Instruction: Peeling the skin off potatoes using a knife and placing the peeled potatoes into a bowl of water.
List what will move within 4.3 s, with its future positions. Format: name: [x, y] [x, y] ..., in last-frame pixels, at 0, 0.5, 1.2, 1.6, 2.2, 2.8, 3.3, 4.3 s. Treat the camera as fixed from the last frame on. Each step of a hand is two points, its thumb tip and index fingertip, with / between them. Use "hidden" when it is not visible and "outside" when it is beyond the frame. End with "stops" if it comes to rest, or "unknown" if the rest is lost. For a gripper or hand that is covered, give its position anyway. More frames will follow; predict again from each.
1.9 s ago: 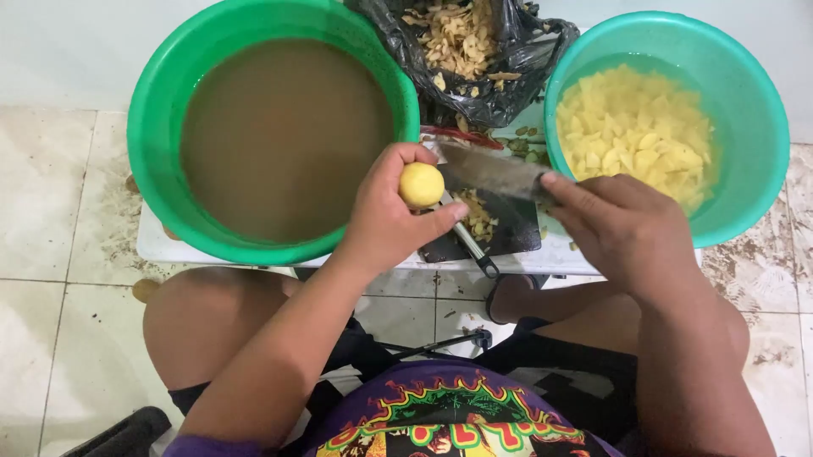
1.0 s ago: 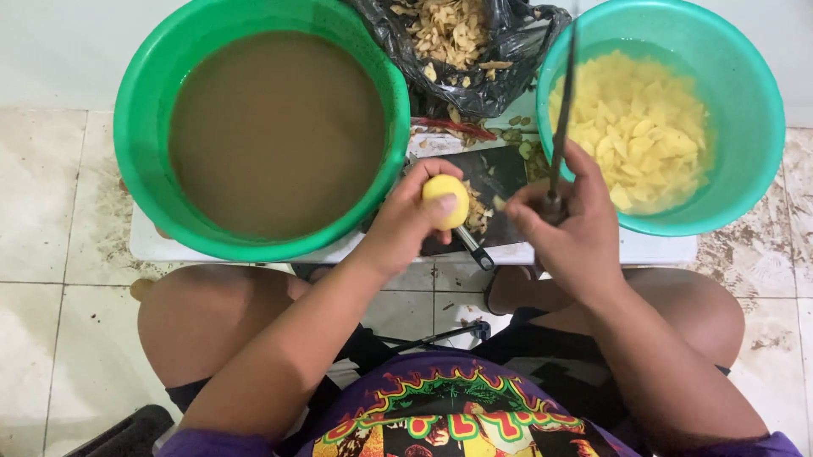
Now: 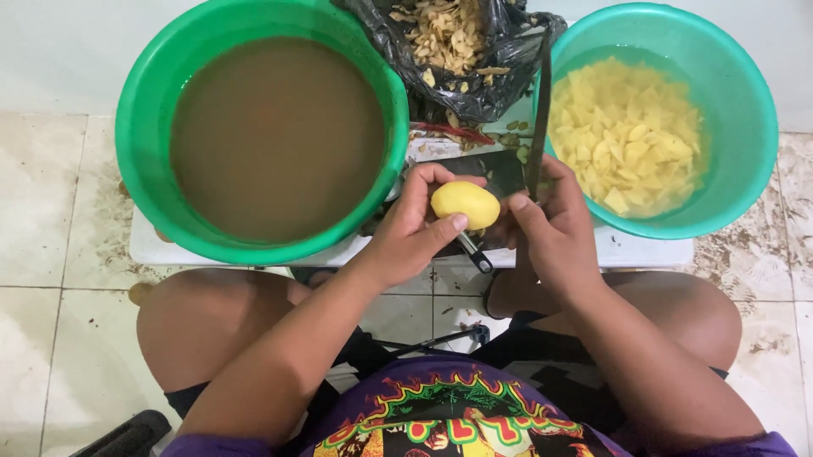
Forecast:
peeled yellow potato: [465, 204] [458, 202] [434, 187] [412, 169] [413, 169] [407, 166] [405, 163] [395, 180]
kitchen knife with dark handle: [537, 140] [531, 146] [496, 186] [485, 203] [487, 202] [486, 203] [488, 203] [487, 188]
left hand: [463, 219]/[452, 183] [457, 228]/[448, 186] [442, 202]/[443, 160] [432, 195]/[423, 135] [431, 193]/[423, 140] [430, 196]/[414, 132] [431, 197]/[409, 128] [430, 187]/[412, 163]
right hand: [517, 200]/[528, 157] [492, 215]/[523, 152] [526, 221]/[517, 173] [530, 239]/[516, 194] [531, 236]/[519, 193] [532, 240]/[520, 195] [535, 241]/[520, 196] [524, 221]/[521, 180]

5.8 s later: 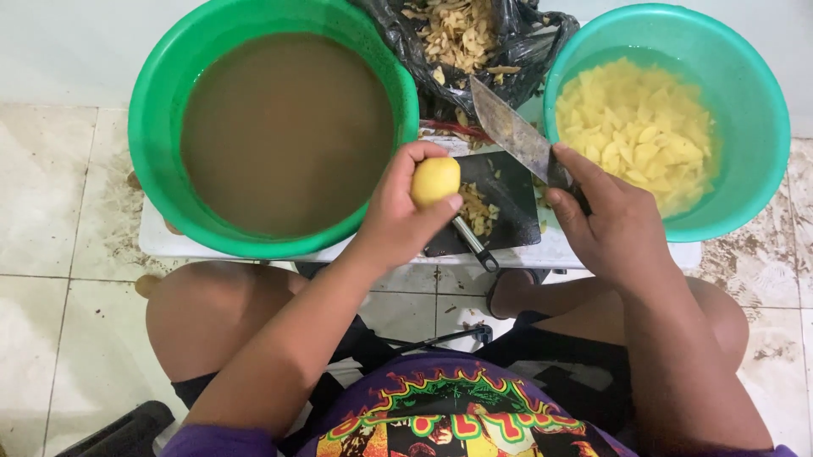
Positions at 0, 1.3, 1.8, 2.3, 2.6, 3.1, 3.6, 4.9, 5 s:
peeled yellow potato: [436, 182] [406, 159] [406, 157] [408, 174] [407, 168] [410, 164] [399, 169] [414, 167] [412, 168]
kitchen knife with dark handle: [530, 146] [478, 201] [482, 199] [486, 190] [485, 197] [484, 201] [483, 196] [529, 142] [531, 139]
left hand: [456, 198]/[445, 160] [410, 169]/[415, 129] [414, 174]/[417, 128] [444, 195]/[433, 155] [438, 199]/[419, 141] [432, 195]/[421, 132] [428, 186]/[412, 146] [438, 178]/[427, 146] [427, 172]/[420, 143]
right hand: [555, 195]/[563, 150] [516, 233]/[509, 193] [520, 230]/[515, 192] [522, 224]/[521, 184] [523, 226]/[518, 189] [523, 234]/[516, 194] [519, 228]/[514, 189] [561, 190]/[571, 149] [559, 190]/[570, 147]

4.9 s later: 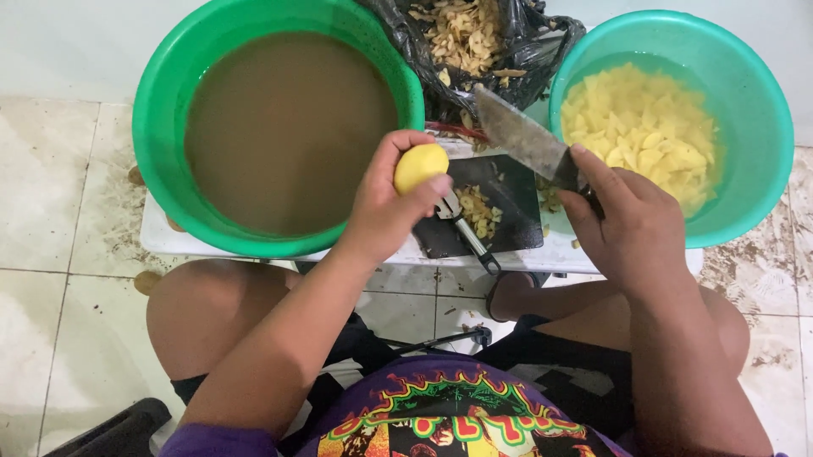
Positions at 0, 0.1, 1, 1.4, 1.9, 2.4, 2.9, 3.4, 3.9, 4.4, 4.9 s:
peeled yellow potato: [420, 169] [418, 170] [413, 151] [413, 151] [409, 147] [408, 148] [415, 148] [416, 148] [411, 152] [415, 157] [397, 151]
kitchen knife with dark handle: [535, 146] [537, 143] [539, 143] [501, 190] [495, 207] [500, 206] [494, 204] [496, 196] stops
left hand: [445, 180]/[434, 148] [433, 174]/[427, 145] [418, 197]/[408, 117] [401, 163]/[405, 119] [388, 157]/[401, 111] [394, 155]/[403, 111] [423, 199]/[410, 108] [432, 185]/[408, 110] [421, 180]/[407, 119] [426, 180]/[413, 130] [417, 162]/[399, 120]
right hand: [566, 195]/[578, 154] [564, 194]/[576, 152] [569, 195]/[576, 151] [535, 227]/[532, 183] [538, 240]/[526, 197] [541, 239]/[529, 195] [531, 231]/[524, 196] [533, 220]/[525, 187] [535, 219]/[532, 182] [529, 222]/[520, 188] [543, 209]/[532, 183]

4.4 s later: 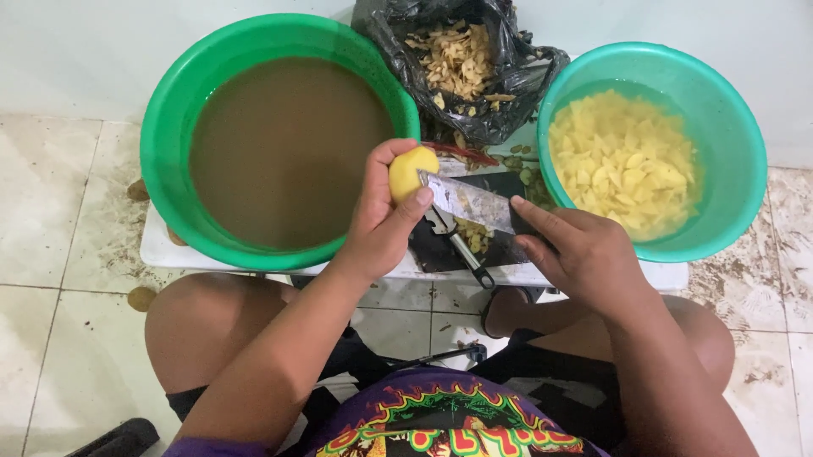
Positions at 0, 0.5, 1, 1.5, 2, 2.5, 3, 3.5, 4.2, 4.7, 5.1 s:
peeled yellow potato: [412, 174] [395, 168] [413, 180] [415, 180] [450, 208] [436, 196] [412, 169] [418, 171] [417, 174] [414, 176] [412, 179]
kitchen knife with dark handle: [489, 209] [493, 207] [505, 191] [522, 170] [550, 164] [538, 158] [479, 211] [481, 220] stops
left hand: [423, 195]/[411, 149] [414, 179]/[397, 140] [447, 216]/[409, 148] [445, 209]/[408, 152] [481, 244]/[455, 182] [429, 185]/[434, 167] [430, 211]/[409, 132] [430, 218]/[413, 133] [433, 213]/[415, 136] [431, 211]/[415, 136] [427, 216]/[416, 142]
right hand: [520, 237]/[511, 204] [534, 224]/[522, 199] [545, 216]/[539, 187] [536, 223]/[551, 174] [496, 243]/[534, 172] [516, 217]/[552, 163] [517, 241]/[501, 209] stops

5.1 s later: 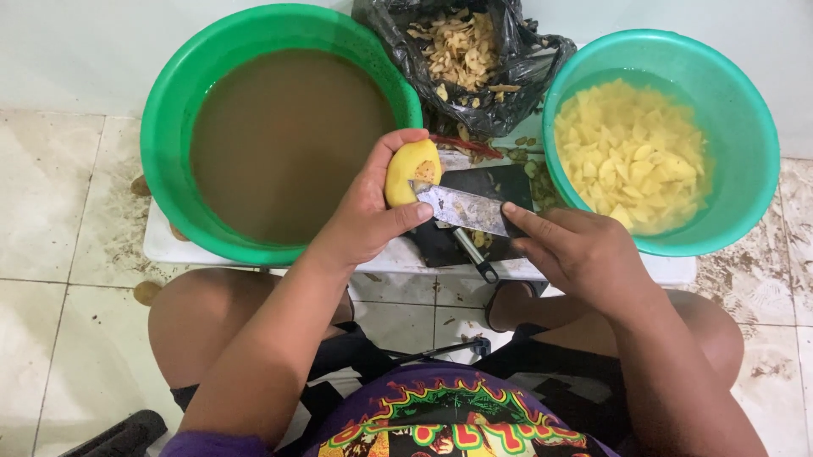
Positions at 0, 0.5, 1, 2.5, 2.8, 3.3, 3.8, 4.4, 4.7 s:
kitchen knife with dark handle: [483, 213] [484, 215] [483, 215] [486, 206] [495, 184] [507, 174] [494, 203] [510, 178] [475, 209]
left hand: [429, 211]/[418, 135] [433, 214]/[421, 133] [432, 213]/[426, 142] [429, 205]/[410, 143] [428, 202]/[402, 134] [437, 199]/[414, 158] [421, 207]/[395, 139] [425, 209]/[401, 141] [416, 198]/[406, 124]
right hand: [521, 239]/[506, 207] [524, 241]/[508, 211] [523, 241]/[509, 213] [523, 234]/[511, 203] [524, 224]/[520, 190] [536, 219]/[535, 181] [526, 230]/[501, 204] [539, 215]/[515, 190] [510, 240]/[503, 207]

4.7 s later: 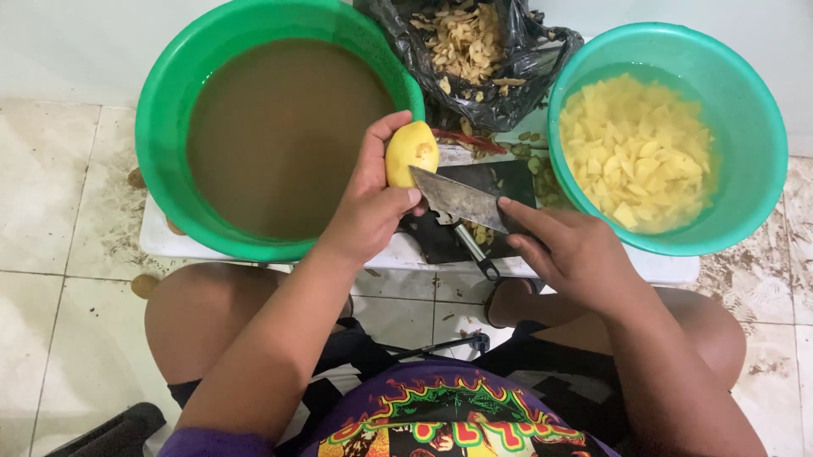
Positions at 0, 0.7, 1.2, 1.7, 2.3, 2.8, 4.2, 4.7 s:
peeled yellow potato: [412, 155] [414, 157] [411, 163] [434, 188] [396, 159] [408, 170] [454, 206] [456, 207]
kitchen knife with dark handle: [478, 207] [481, 208] [482, 207] [502, 181] [499, 191] [526, 169] [539, 161] [552, 158]
left hand: [418, 195]/[408, 119] [422, 198]/[414, 123] [421, 197]/[415, 129] [443, 216]/[435, 154] [427, 175]/[388, 137] [422, 163]/[408, 149] [491, 227]/[455, 184] [490, 225]/[455, 189]
right hand: [513, 238]/[506, 205] [520, 237]/[507, 206] [520, 235]/[506, 204] [533, 217]/[528, 183] [535, 217]/[532, 192] [557, 216]/[559, 176] [495, 238]/[548, 157] [510, 229]/[555, 159]

